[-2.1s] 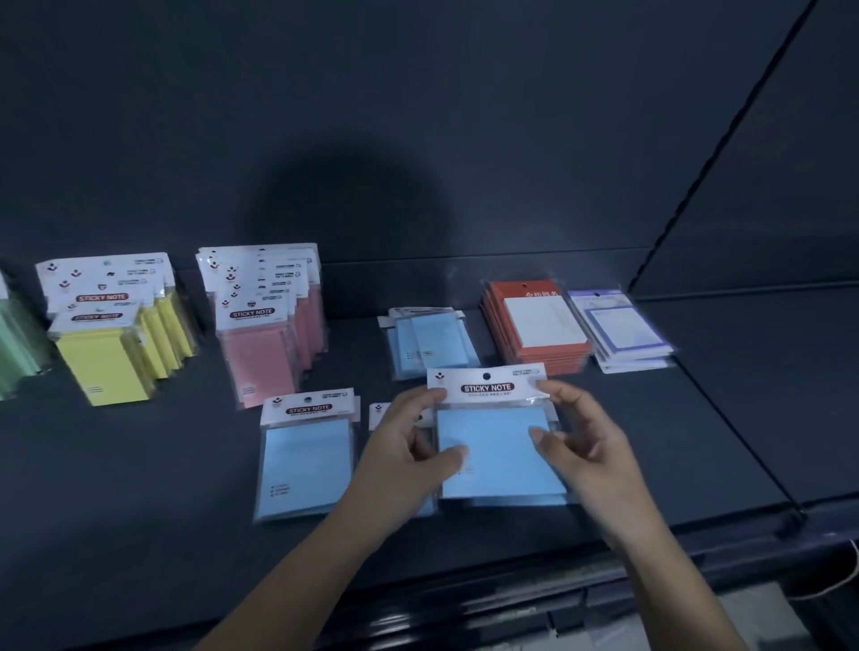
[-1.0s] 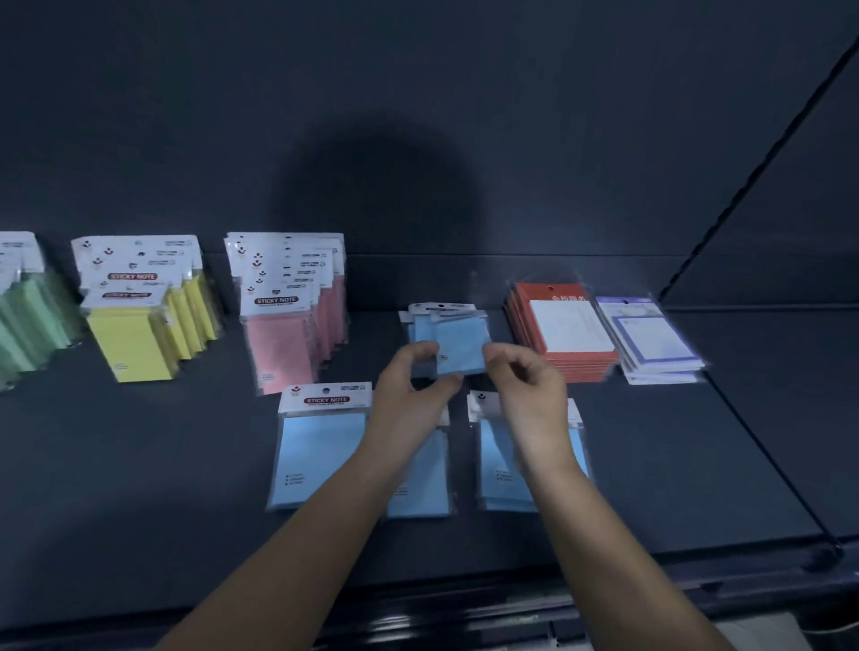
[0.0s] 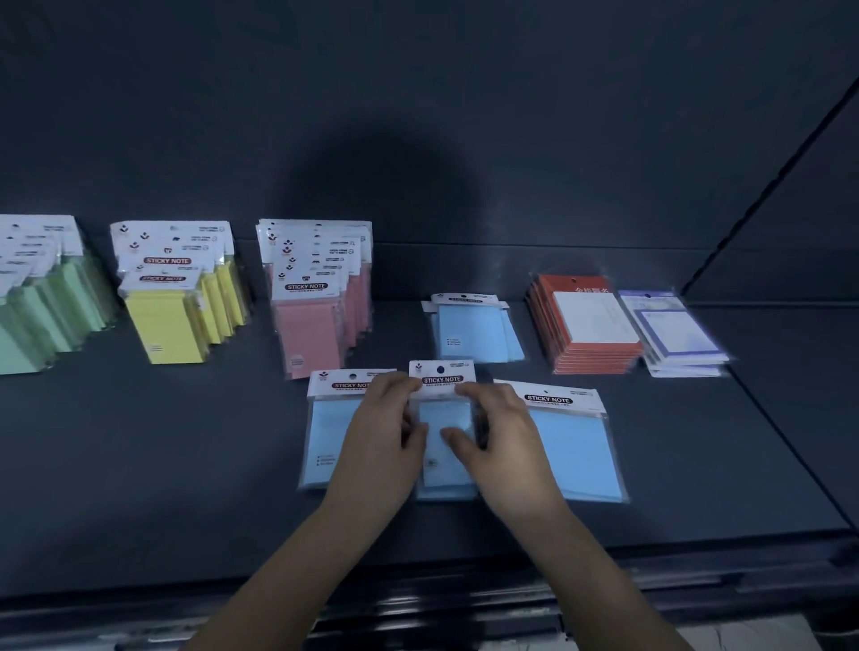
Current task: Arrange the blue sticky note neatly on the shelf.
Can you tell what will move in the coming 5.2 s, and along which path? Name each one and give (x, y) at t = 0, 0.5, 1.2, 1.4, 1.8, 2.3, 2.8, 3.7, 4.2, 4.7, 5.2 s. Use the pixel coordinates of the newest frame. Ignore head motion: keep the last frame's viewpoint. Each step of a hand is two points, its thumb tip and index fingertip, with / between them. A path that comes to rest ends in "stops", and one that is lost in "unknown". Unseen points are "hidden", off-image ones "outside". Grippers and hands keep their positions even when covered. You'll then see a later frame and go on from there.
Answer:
narrow blue sticky note pack: (444, 427) (441, 451) (441, 451) (441, 451) (441, 451) (441, 451) (441, 451) hidden hidden hidden hidden
square blue sticky note pack: (471, 330) (467, 326) (403, 372) (349, 405) (348, 421) stops
narrow blue sticky note pack: hidden hidden (466, 321) (466, 321) (466, 321) (470, 324) (465, 378) (452, 422) stops
wide blue sticky note pack: hidden hidden hidden (477, 326) (477, 326) (477, 326) (477, 326) (476, 324) (530, 361) (565, 439) (558, 438)
left hand: (422, 416)/(428, 379) (463, 355)/(467, 326) (375, 366)/(372, 333) (329, 393)/(330, 365) (341, 391)/(341, 355) (464, 353)/(459, 325) (450, 386)/(441, 357) (469, 354)/(447, 320) (486, 366)/(489, 326) (506, 412)/(514, 379) (530, 426)/(516, 389)
right hand: (445, 421)/(451, 377) (484, 353)/(491, 329) (423, 364)/(445, 335) (367, 394)/(376, 361) (404, 371)/(410, 339) (480, 353)/(486, 322) (480, 363)/(496, 340) (484, 358)/(502, 325) (553, 354)/(569, 335) (584, 420)/(606, 391) (577, 427)/(597, 450)

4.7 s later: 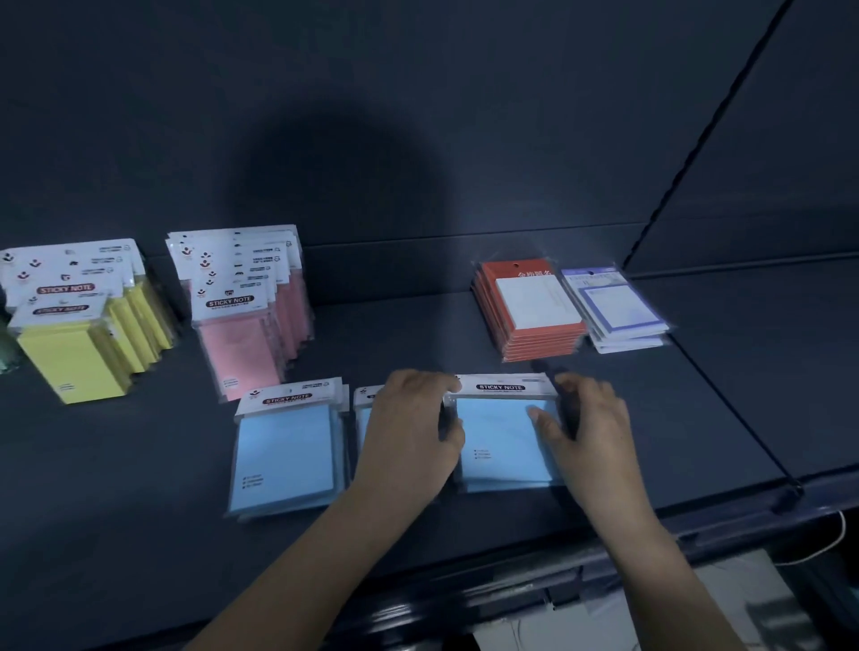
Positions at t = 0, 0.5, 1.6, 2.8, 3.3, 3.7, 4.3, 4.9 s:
square blue sticky note pack: (285, 447) (285, 447) (285, 447) (285, 447) (285, 447) (285, 447) (281, 453) (219, 424)
wide blue sticky note pack: (507, 431) (501, 431) (560, 394) (396, 271) (389, 229) stops
left hand: (454, 407)/(459, 373) (478, 420)/(463, 383) (515, 417)/(515, 365) (367, 304)/(354, 268) (355, 350)/(356, 314) (300, 420)/(276, 380) (283, 441)/(273, 424) (249, 448)/(205, 386)
right hand: (534, 406)/(553, 374) (528, 413)/(550, 432) (567, 421)/(582, 379) (431, 297)/(443, 266) (427, 335)/(442, 295) (403, 371)/(398, 353) (302, 431)/(342, 429) (284, 425)/(295, 382)

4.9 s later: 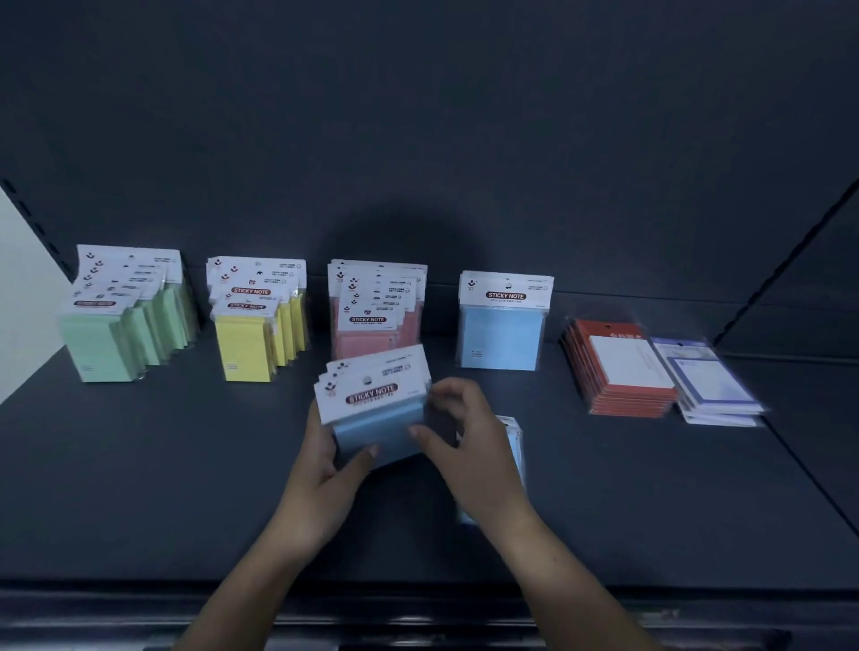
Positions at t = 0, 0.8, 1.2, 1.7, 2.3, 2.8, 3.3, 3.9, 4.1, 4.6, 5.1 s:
square blue sticky note pack: (378, 413) (387, 412) (483, 339) (509, 342) (508, 337) (503, 334) (514, 329) (514, 329) (514, 329) (514, 329) hidden
narrow blue sticky note pack: (507, 456) (507, 456) (507, 456) (507, 456) (507, 456) (507, 456) (499, 461) (525, 424) (524, 425) (519, 370) (512, 354)
left hand: (375, 443)/(358, 383) (383, 440)/(369, 385) (468, 363)/(465, 311) (480, 367)/(473, 329) (477, 373)/(470, 336) (464, 369)/(455, 344) (468, 434)/(455, 444) (500, 457)/(508, 397) (497, 457)/(505, 400) (499, 397)/(489, 365) (486, 382)/(480, 358)
right hand: (407, 429)/(426, 393) (408, 427)/(418, 384) (497, 359)/(517, 318) (521, 372)/(535, 337) (525, 372)/(532, 343) (520, 376)/(528, 341) (513, 443)/(533, 484) (521, 454)/(543, 402) (519, 453)/(536, 407) (522, 396)/(532, 349) (519, 378)/(537, 331)

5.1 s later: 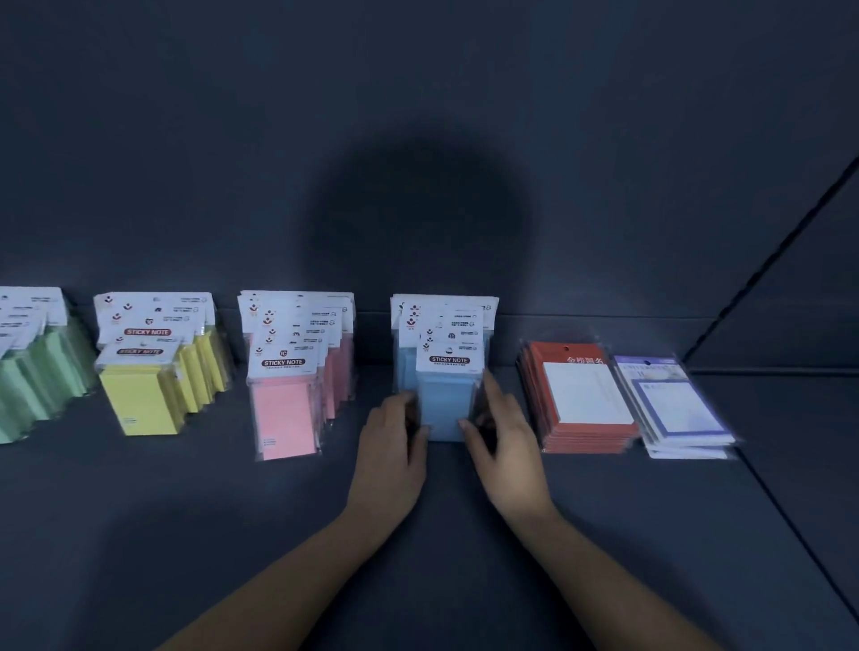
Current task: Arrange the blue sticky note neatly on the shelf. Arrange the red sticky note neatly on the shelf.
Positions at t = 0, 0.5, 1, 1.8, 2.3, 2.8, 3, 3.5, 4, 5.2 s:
stack of red sticky note packs: (577, 396) (577, 396) (577, 396) (577, 396) (582, 397) (579, 397) (571, 413) (576, 460) (587, 472) (583, 466)
left hand: (425, 423)/(418, 395) (428, 421)/(414, 393) (423, 424)/(407, 396) (543, 445)/(529, 412) (577, 404)/(540, 397) (584, 407)/(577, 399) (575, 445)/(559, 417) (571, 502)/(545, 414) (602, 501)/(553, 399) (551, 416)/(562, 402)
right hand: (461, 419)/(480, 364) (463, 423)/(466, 380) (459, 430)/(457, 383) (620, 464)/(602, 437) (615, 417)/(606, 394) (614, 424)/(613, 403) (608, 434)/(607, 403) (585, 489)/(607, 426) (581, 494)/(611, 424) (585, 504)/(606, 407)

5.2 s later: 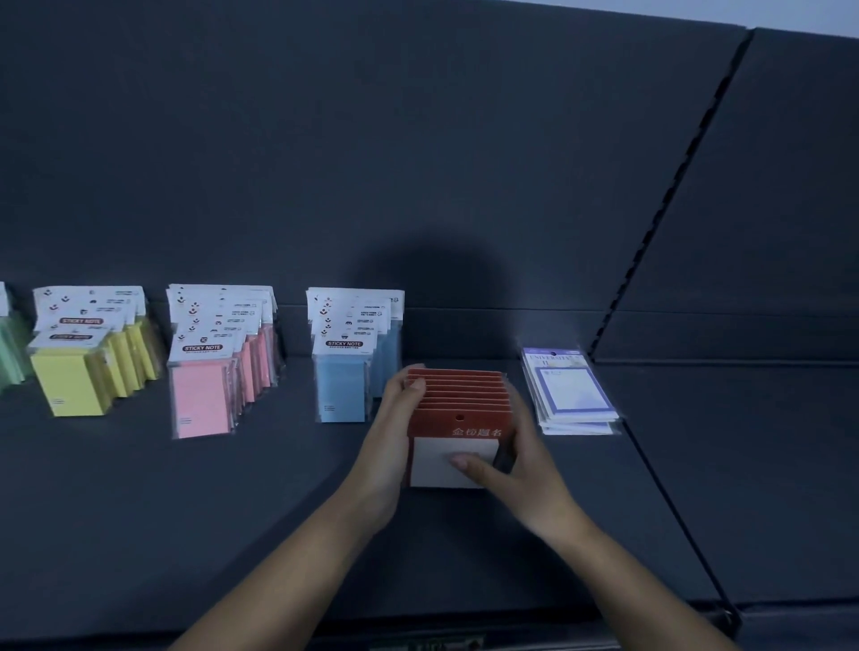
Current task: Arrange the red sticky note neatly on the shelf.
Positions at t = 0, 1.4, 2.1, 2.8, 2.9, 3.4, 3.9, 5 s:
stack of red sticky note packs: (458, 430) (461, 423) (459, 415) (456, 415) (455, 416) (455, 412) (457, 419) (454, 410)
red sticky note pack: hidden (457, 369) (467, 324) (467, 324) (467, 324) (467, 324) hidden hidden
left hand: (420, 381)/(437, 372) (473, 450)/(433, 358) (470, 449)/(441, 382) (465, 435)/(440, 372) (464, 437)/(434, 368) (466, 449)/(436, 377) (466, 454)/(444, 401) (455, 447)/(426, 367)
right hand: (452, 459)/(482, 380) (475, 400)/(466, 386) (488, 355)/(493, 343) (501, 369)/(484, 365) (493, 383)/(482, 373) (493, 350)/(490, 346) (519, 353)/(485, 367) (497, 346)/(497, 346)

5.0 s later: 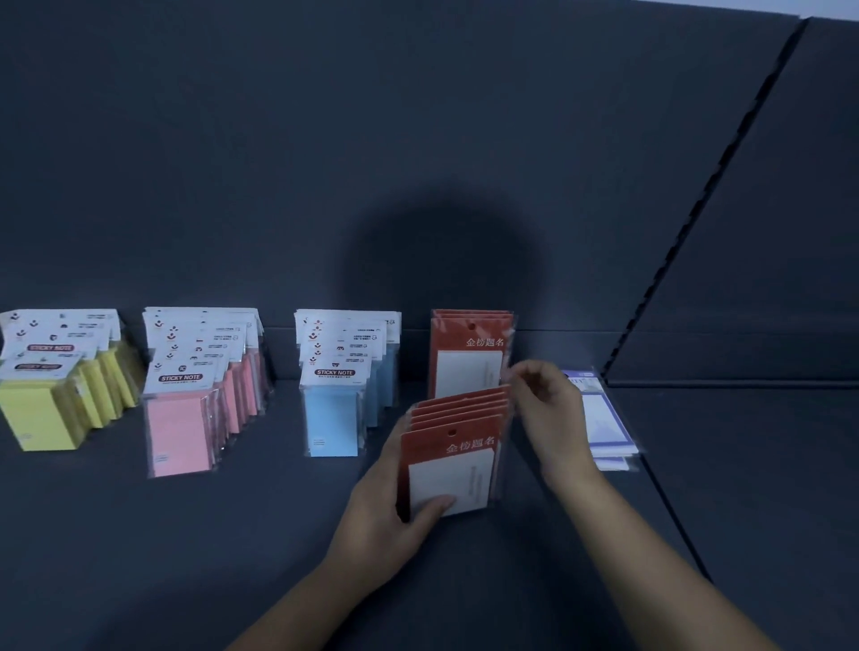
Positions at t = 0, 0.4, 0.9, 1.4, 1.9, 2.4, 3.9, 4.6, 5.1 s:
stack of red sticky note packs: (454, 456) (464, 465) (462, 465) (469, 480) (464, 472) (459, 469) (452, 461) (448, 453) (443, 461)
red sticky note pack: hidden hidden (475, 436) (463, 369) (462, 368) (462, 368) (462, 368) hidden hidden
red sticky note pack: hidden hidden hidden hidden hidden hidden (510, 414) (472, 360) (472, 360)
left hand: (455, 494)/(423, 406) (449, 487)/(433, 437) (449, 486)/(430, 443) (447, 497)/(445, 460) (439, 490)/(439, 447) (446, 487)/(426, 462) (453, 479)/(459, 447) (436, 472)/(440, 449) (435, 483)/(429, 459)
right hand: (502, 375)/(502, 376) (522, 431)/(493, 423) (509, 451)/(502, 439) (492, 374)/(500, 369) (521, 464)/(496, 436) (489, 479)/(488, 452) (525, 434)/(521, 421) (520, 393)/(502, 396) (524, 397)/(519, 384)

